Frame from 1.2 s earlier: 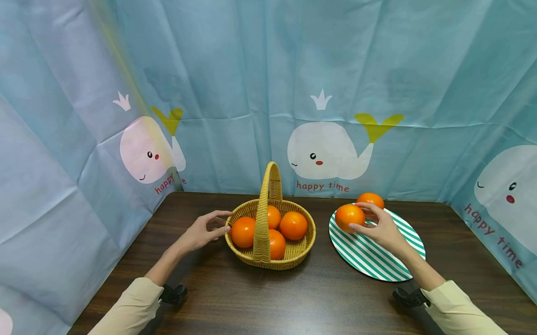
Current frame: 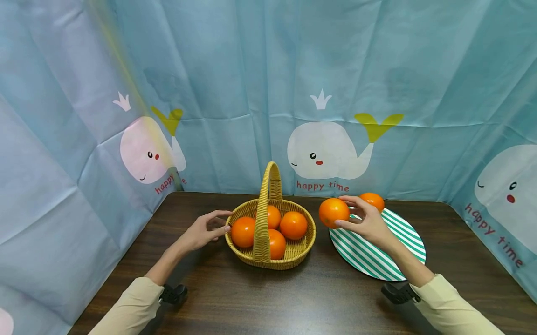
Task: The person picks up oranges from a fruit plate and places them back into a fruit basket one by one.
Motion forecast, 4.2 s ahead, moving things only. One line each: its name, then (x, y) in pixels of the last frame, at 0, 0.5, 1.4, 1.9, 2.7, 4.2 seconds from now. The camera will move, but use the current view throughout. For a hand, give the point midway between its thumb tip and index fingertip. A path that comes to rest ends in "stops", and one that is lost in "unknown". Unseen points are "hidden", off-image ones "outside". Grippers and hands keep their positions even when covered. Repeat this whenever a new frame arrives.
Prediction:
round orange: (334, 213) (323, 208) (307, 204) (297, 205) (287, 210) (263, 217)
right hand: (333, 211) (323, 207) (306, 202) (295, 204) (284, 209) (344, 218)

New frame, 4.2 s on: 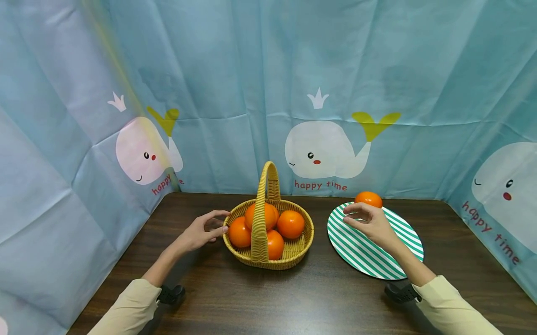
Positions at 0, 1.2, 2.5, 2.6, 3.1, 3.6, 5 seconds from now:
round orange: (368, 201) (368, 201) (370, 204) (371, 204) (374, 206) (376, 209) (353, 209)
right hand: (342, 217) (381, 207) (371, 197) (372, 198) (375, 200) (377, 204) (354, 205)

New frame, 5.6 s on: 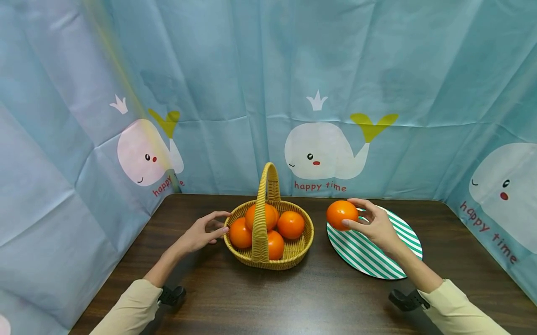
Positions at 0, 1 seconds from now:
round orange: (342, 215) (302, 223)
right hand: (342, 212) (300, 220)

